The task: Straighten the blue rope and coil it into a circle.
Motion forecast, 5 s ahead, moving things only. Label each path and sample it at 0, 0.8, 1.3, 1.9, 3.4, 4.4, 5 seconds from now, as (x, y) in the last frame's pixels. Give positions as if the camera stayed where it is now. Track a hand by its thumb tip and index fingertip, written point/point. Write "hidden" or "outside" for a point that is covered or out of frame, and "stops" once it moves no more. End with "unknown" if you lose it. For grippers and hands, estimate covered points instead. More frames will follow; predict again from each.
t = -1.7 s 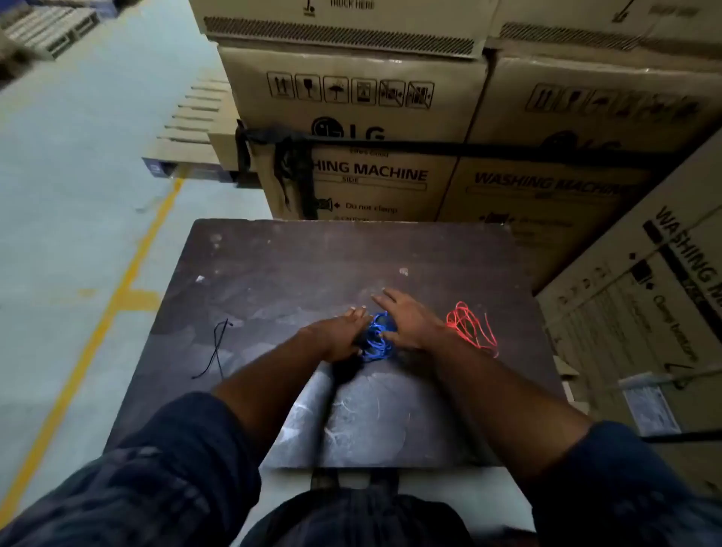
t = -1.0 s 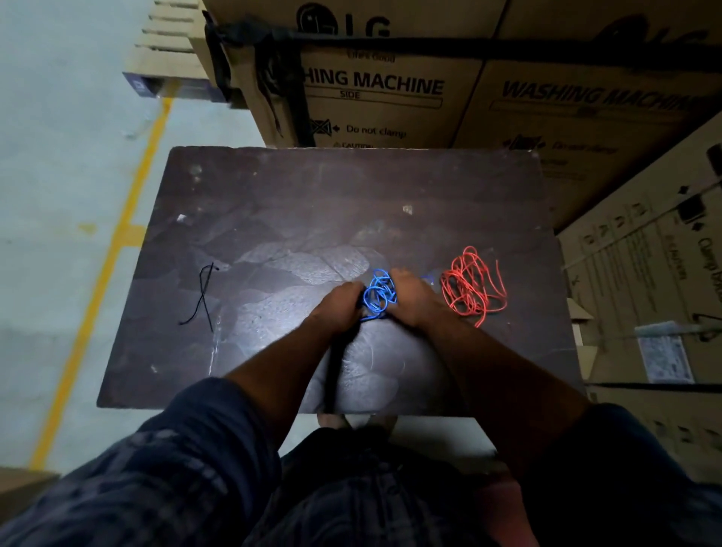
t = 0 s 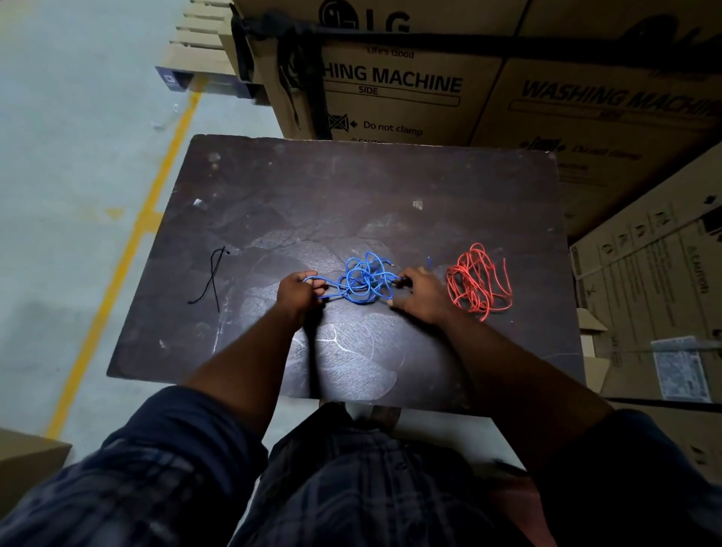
blue rope: (365, 279) (371, 279) (355, 268) (324, 282) (329, 264) (329, 255) (337, 262)
left hand: (311, 289)/(317, 276) (356, 290)/(347, 265) (307, 271)/(292, 257) (277, 272)/(275, 279) (289, 273)/(289, 262) (250, 261)/(238, 243) (289, 255)/(295, 261)
right hand: (388, 303)/(397, 284) (389, 264)/(400, 279) (432, 259)/(437, 271) (438, 251)/(434, 262) (353, 281)/(349, 274) (348, 261)/(361, 275) (379, 236)/(378, 248)

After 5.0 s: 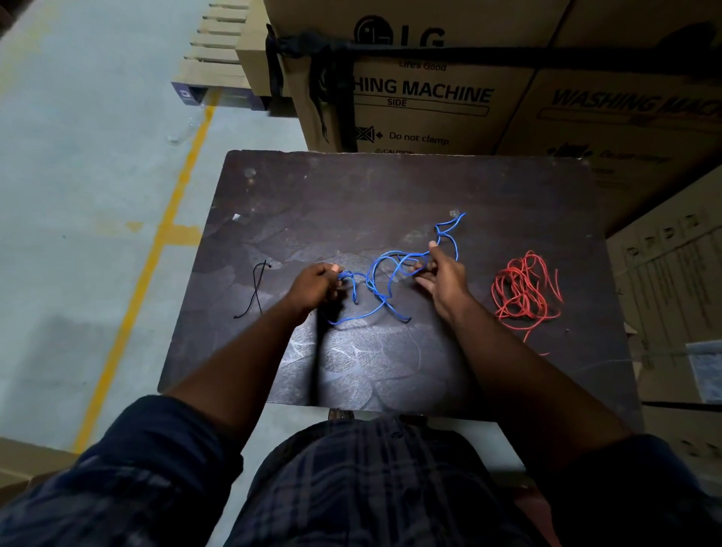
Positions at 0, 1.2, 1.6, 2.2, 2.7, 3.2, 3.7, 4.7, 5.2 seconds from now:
blue rope: (386, 274) (407, 289) (398, 275) (392, 274) (395, 271) (394, 274) (390, 280) (401, 280) (394, 268)
left hand: (337, 268)/(343, 274) (320, 267)/(318, 285) (363, 286)/(362, 270) (305, 297)/(313, 292) (329, 273)/(321, 249) (341, 266)/(340, 281) (300, 271)/(308, 280) (356, 250)/(360, 252) (339, 234)/(342, 237)
right hand: (426, 248)/(426, 259) (437, 285)/(438, 294) (413, 258)/(414, 273) (467, 276)/(459, 276) (420, 266)/(422, 253) (376, 282)/(376, 284) (405, 254)/(407, 268) (383, 238)/(385, 260) (394, 241)/(399, 261)

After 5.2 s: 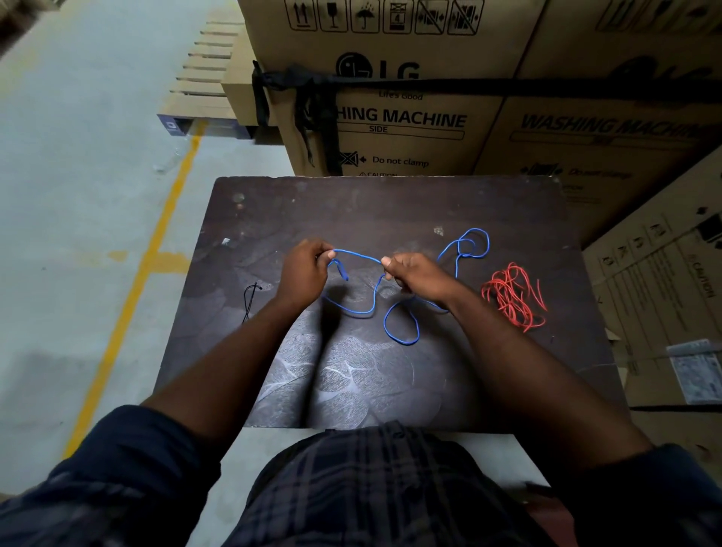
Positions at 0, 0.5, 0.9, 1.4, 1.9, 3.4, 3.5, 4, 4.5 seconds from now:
blue rope: (384, 284) (382, 292) (382, 286) (396, 283) (387, 280) (404, 283) (394, 271) (390, 286) (397, 279)
left hand: (329, 254)/(332, 256) (338, 249)/(342, 256) (343, 254)/(347, 267) (377, 278)/(373, 294) (364, 233)/(360, 246) (380, 258)/(373, 273) (372, 247)/(362, 265) (353, 221)/(354, 238) (338, 241)/(331, 252)
right hand: (383, 258)/(388, 276) (382, 280)/(378, 292) (374, 239)/(372, 242) (419, 208)/(428, 197) (387, 268)/(381, 262) (407, 234)/(399, 228) (403, 243)/(394, 238) (367, 254)/(374, 273) (413, 236)/(423, 251)

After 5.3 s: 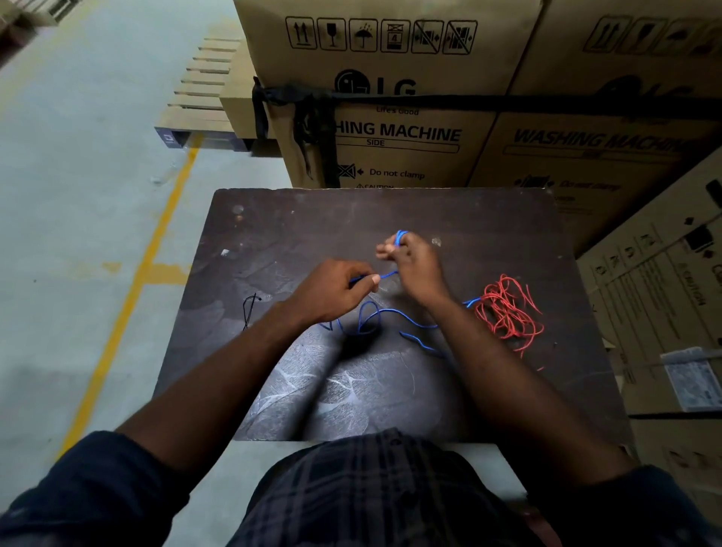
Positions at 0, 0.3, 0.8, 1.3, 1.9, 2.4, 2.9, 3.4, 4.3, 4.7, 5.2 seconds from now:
blue rope: (387, 305) (380, 303) (382, 298) (392, 284) (378, 282) (357, 271) (377, 270) (385, 251) (385, 238) (385, 224) (403, 237)
left hand: (376, 276)/(373, 288) (360, 257)/(359, 268) (347, 255)/(348, 277) (383, 264)/(378, 279) (366, 201)/(365, 215) (336, 193)/(335, 215) (383, 231)/(384, 251) (386, 238)/(385, 255) (358, 228)/(359, 248) (380, 241)/(379, 252) (385, 282)/(384, 289)
right hand: (391, 247)/(386, 249) (375, 267)/(369, 284) (384, 240)/(379, 252) (418, 213)/(411, 199) (384, 226)/(372, 239) (385, 197)/(376, 217) (435, 166)/(424, 170) (409, 209)/(400, 218) (399, 196)/(386, 224) (399, 193)/(387, 195) (414, 200)/(404, 195)

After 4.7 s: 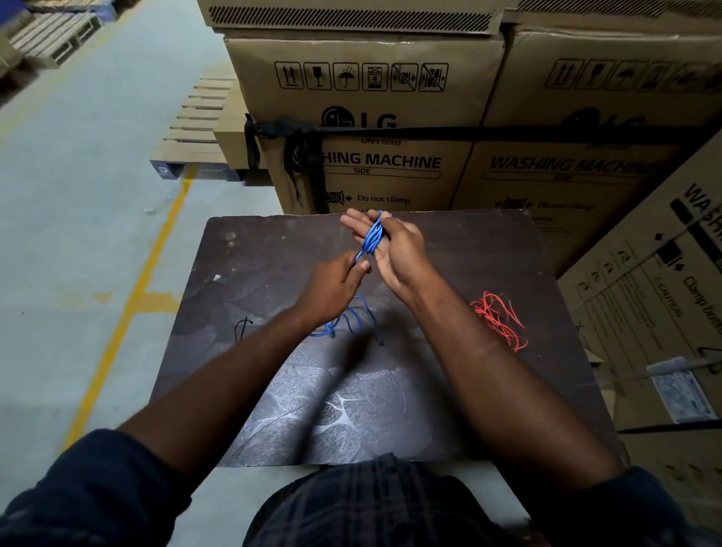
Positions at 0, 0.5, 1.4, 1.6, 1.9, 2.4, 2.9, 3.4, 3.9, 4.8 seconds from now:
blue rope: (369, 246) (387, 257) (345, 283) (354, 265) (375, 251) (410, 225) (363, 261) (368, 272) (410, 239) (367, 276)
left hand: (364, 262)/(364, 272) (370, 301)/(369, 307) (325, 246)/(325, 258) (334, 255)/(338, 266) (350, 257)/(361, 273) (383, 286)/(381, 303) (344, 238)/(339, 253) (324, 241)/(325, 258) (377, 304)/(375, 315) (350, 240)/(341, 247)
right hand: (381, 217)/(369, 219) (396, 223)/(387, 218) (348, 259)/(356, 290) (364, 230)/(368, 257) (399, 210)/(391, 229) (415, 207)/(401, 207) (368, 256)/(364, 273) (368, 247)/(358, 269) (420, 221)/(407, 215) (368, 269)/(378, 299)

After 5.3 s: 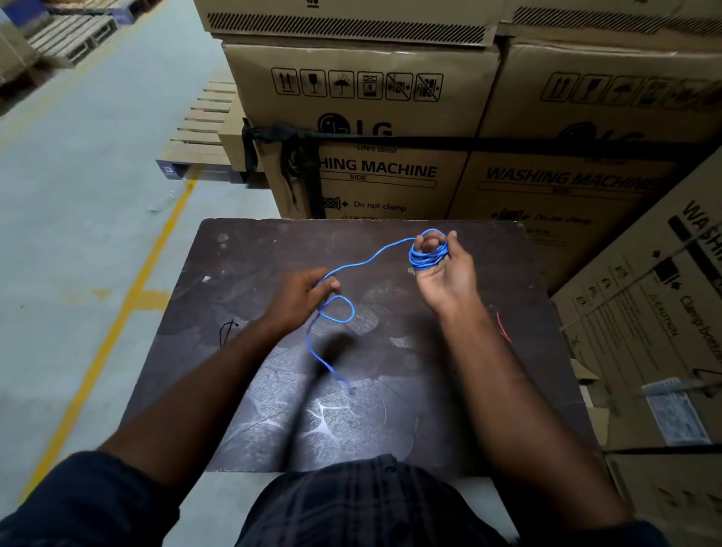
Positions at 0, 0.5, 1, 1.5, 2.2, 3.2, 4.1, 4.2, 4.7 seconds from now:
blue rope: (422, 255) (440, 262) (379, 328) (407, 288) (419, 277) (415, 277) (389, 317) (383, 327) (371, 322)
left hand: (337, 281)/(337, 293) (379, 302)/(389, 316) (357, 279)/(359, 286) (372, 307)/(365, 319) (401, 317)/(389, 339) (383, 311)/(380, 328) (368, 297)/(369, 306) (366, 299)/(366, 309) (341, 300)/(349, 311)
right hand: (448, 232)/(439, 237) (436, 252)/(426, 253) (374, 306)/(371, 336) (420, 260)/(411, 277) (410, 273)/(402, 288) (429, 251)/(422, 267) (382, 301)/(370, 317) (380, 305)/(366, 323) (368, 300)/(367, 322)

